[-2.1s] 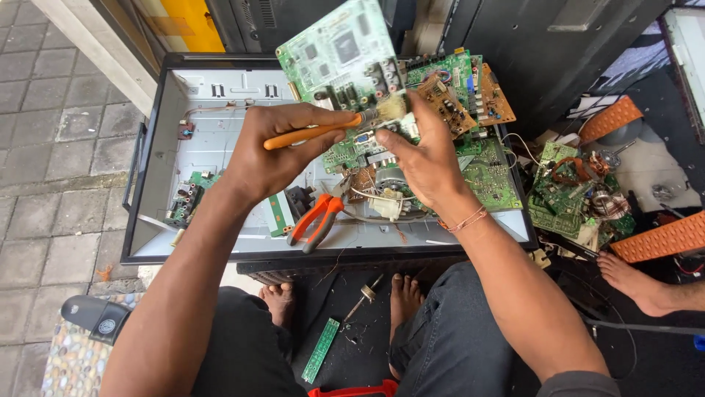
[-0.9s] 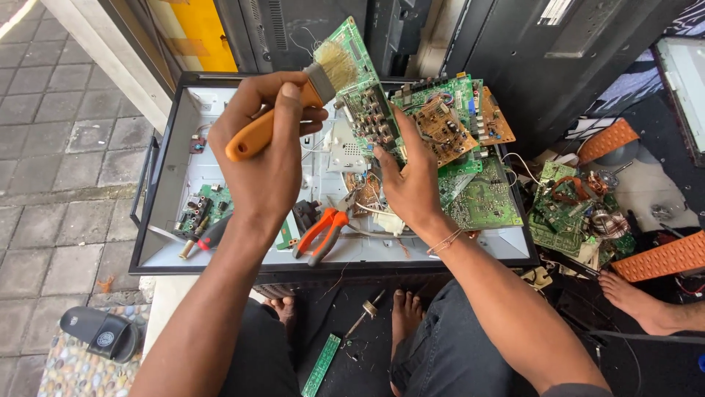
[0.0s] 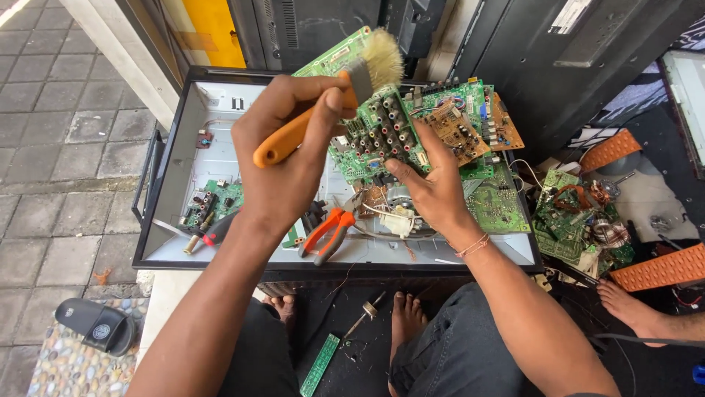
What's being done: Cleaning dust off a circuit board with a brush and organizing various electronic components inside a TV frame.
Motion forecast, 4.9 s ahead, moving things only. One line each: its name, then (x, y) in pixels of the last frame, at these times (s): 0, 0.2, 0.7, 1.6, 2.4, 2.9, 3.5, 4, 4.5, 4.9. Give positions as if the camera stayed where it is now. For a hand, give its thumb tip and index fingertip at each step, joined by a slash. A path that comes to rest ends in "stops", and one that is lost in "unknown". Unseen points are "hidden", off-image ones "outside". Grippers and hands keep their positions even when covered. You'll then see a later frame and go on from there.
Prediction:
large green circuit board with AV ports: (363, 108) (369, 88) (384, 84) (392, 80) (406, 78) (412, 81) (413, 70) (415, 71) (422, 69) (408, 73)
orange-handled paintbrush: (331, 106) (296, 104) (275, 95) (353, 139) (328, 129) (317, 107) (341, 131) (356, 150) (338, 140) (359, 152)
left hand: (337, 96)/(343, 87) (296, 90)/(306, 91) (278, 83)/(288, 85) (358, 136)/(367, 134) (338, 127)/(344, 126) (324, 101)/(334, 98) (349, 129)/(361, 125) (369, 143)/(378, 142) (343, 138)/(350, 138) (366, 163)/(377, 146)
right hand: (388, 160)/(408, 117) (401, 152)/(417, 109) (417, 148)/(451, 108) (422, 148)/(442, 110) (436, 133)/(455, 98) (433, 133)/(457, 98) (443, 134)/(465, 93) (439, 133)/(465, 91) (441, 133)/(469, 91) (433, 130)/(460, 88)

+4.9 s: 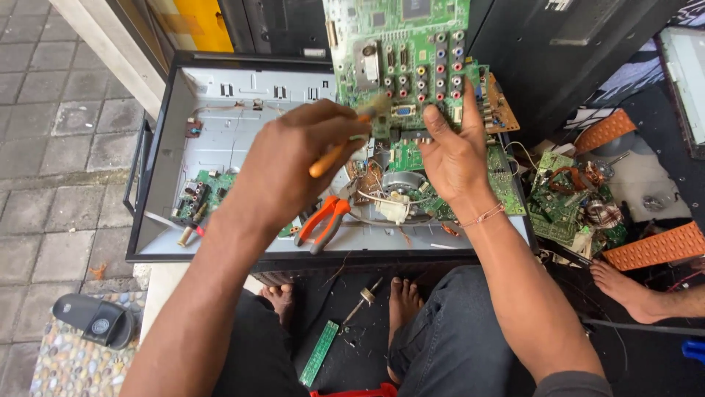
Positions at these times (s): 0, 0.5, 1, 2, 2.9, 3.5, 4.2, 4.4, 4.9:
large green circuit board with AV ports: (400, 53) (395, 54) (394, 54) (381, 79) (393, 62) (385, 56) (391, 60) stops
orange-handled paintbrush: (350, 137) (343, 142) (361, 145) (374, 156) (308, 117) (321, 118) (277, 119) (294, 112) (299, 105)
left hand: (358, 149)/(369, 130) (341, 151)/(359, 131) (371, 155)/(378, 138) (382, 163)/(388, 154) (323, 106)/(327, 112) (331, 110)/(335, 115) (284, 107)/(286, 119) (300, 100)/(306, 109) (309, 93)/(311, 102)
right hand: (426, 113)/(454, 69) (445, 99)/(461, 74) (446, 98)/(450, 75) (478, 104)/(435, 93) (484, 93)/(463, 90) (474, 89)/(461, 80) (480, 91)/(469, 79) stops

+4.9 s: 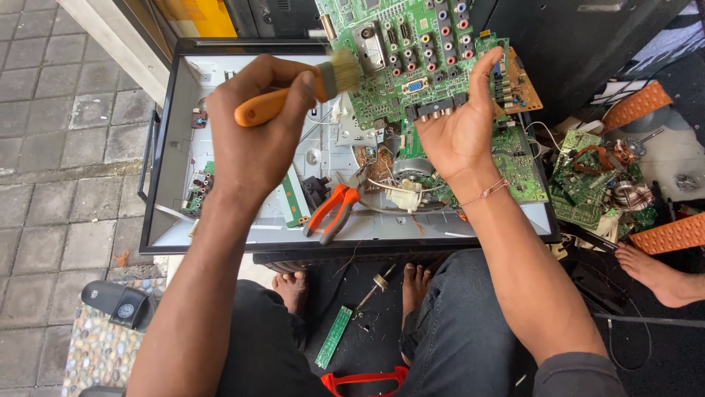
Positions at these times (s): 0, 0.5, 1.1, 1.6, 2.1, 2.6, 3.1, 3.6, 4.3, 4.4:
large green circuit board with AV ports: (399, 36) (388, 41) (380, 45) (383, 47) (381, 56) (380, 81) (488, 20) (473, 53) stops
orange-handled paintbrush: (300, 92) (294, 96) (260, 63) (273, 72) (220, 60) (198, 112) (201, 127) (211, 132) (206, 145) (212, 146)
left hand: (309, 78)/(312, 88) (301, 87)/(307, 94) (261, 40)/(268, 43) (279, 54)/(279, 67) (221, 38)/(222, 60) (196, 103)/(204, 110) (202, 117)/(206, 121) (213, 125)/(216, 130) (209, 123)/(210, 140) (215, 118)/(215, 136)
right hand: (494, 63)/(485, 52) (491, 67)/(478, 57) (482, 70)/(472, 53) (486, 71)/(477, 53) (487, 73)/(479, 56) (444, 81)/(429, 71) outside/(543, 2) (504, 50)/(526, 39) (498, 42)/(551, 2) (456, 64)/(478, 30)

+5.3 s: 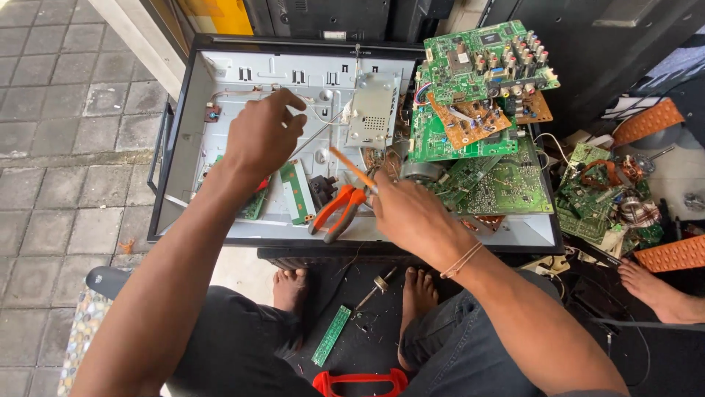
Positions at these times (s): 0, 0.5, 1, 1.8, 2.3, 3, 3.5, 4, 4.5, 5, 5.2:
orange-handled paintbrush: (372, 184) (383, 201) (385, 196) (384, 196) (382, 199) (378, 119) (393, 73) (428, 50) (434, 28) (368, 46) (327, 71)
small circuit board with attached cable: (213, 114) (213, 114) (213, 114) (213, 114) (210, 144) (260, 104) (325, 118) (364, 78) (366, 55) (371, 62) (373, 64)
left hand: (301, 122)/(302, 112) (344, 124)/(347, 111) (323, 63)/(320, 64) (273, 84)/(281, 85) (262, 98)/(257, 95) outside (277, 17)/(291, 35) (293, 93)/(292, 93) (374, 86)/(367, 66) (382, 59)/(350, 70) (334, 49)/(339, 77)
right hand: (378, 207)/(376, 189) (391, 216)/(387, 204) (387, 210)/(393, 203) (387, 211)/(390, 198) (389, 213)/(385, 200) (362, 152)/(366, 147) (347, 103)/(366, 95) (389, 68)/(405, 67) (381, 61)/(404, 52) (349, 94)/(354, 76) (329, 123)/(332, 93)

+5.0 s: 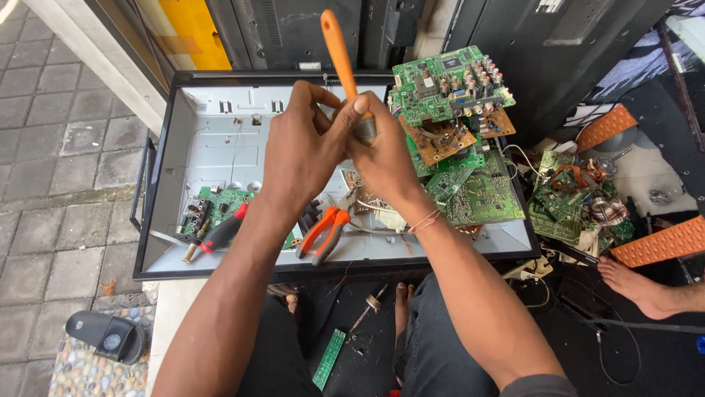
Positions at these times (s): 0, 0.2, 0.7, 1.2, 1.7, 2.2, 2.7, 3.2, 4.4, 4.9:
orange-handled paintbrush: (350, 88) (315, 112) (277, 95) (303, 97) (302, 99) (276, 89) (302, 94) (339, 104) (299, 101) (277, 93)
small circuit board with attached cable: (360, 116) (362, 117) (365, 119) (361, 121) (362, 122) (359, 123) (364, 126) (372, 135) (382, 117) (368, 116)
left hand: (365, 101)/(337, 110) (321, 93)/(326, 116) (313, 85)/(298, 93) (323, 91)/(317, 89) (319, 91)/(309, 94) (302, 76)/(294, 82) (320, 83)/(306, 95) (369, 120)/(352, 114) (310, 79)/(334, 115) (296, 70)/(295, 111)
right hand: (336, 130)/(339, 114) (320, 158)/(321, 131) (375, 116)/(355, 93) (372, 120)/(357, 87) (365, 134)/(357, 87) (362, 136)/(357, 94) (367, 143)/(354, 99) (376, 143)/(357, 120) (385, 109)/(383, 116) (374, 109)/(372, 114)

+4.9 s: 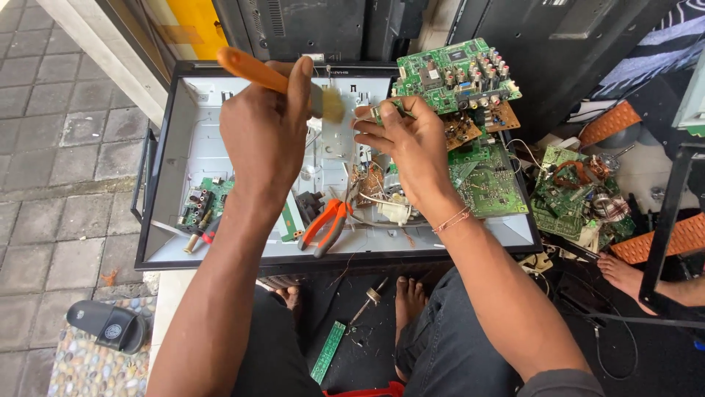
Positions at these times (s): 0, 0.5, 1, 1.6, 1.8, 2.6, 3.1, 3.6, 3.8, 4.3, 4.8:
orange-handled paintbrush: (286, 86) (327, 111) (284, 101) (318, 107) (274, 100) (353, 127) (301, 97) (309, 100) (328, 108) (289, 90) (331, 119)
small circuit board with attached cable: (380, 111) (372, 113) (374, 102) (364, 104) (371, 102) (374, 99) (368, 99) stops
left hand: (306, 63)/(303, 105) (339, 102)/(330, 105) (295, 92)/(287, 121) (337, 94)/(327, 108) (279, 82)/(284, 107) (354, 132)/(351, 130) (322, 76)/(323, 86) (325, 87)/(321, 93) (350, 101)/(349, 94) (310, 74)/(317, 86) (360, 109)/(356, 117)
right hand: (383, 104)/(380, 109) (375, 106)/(369, 103) (382, 92)/(378, 91) (370, 95)/(366, 95) (379, 92)/(374, 91) (370, 97)/(356, 93) (374, 102)/(352, 96) (375, 100)/(356, 84) (378, 100)/(355, 83) (378, 97)/(359, 77) (376, 97)/(357, 74)

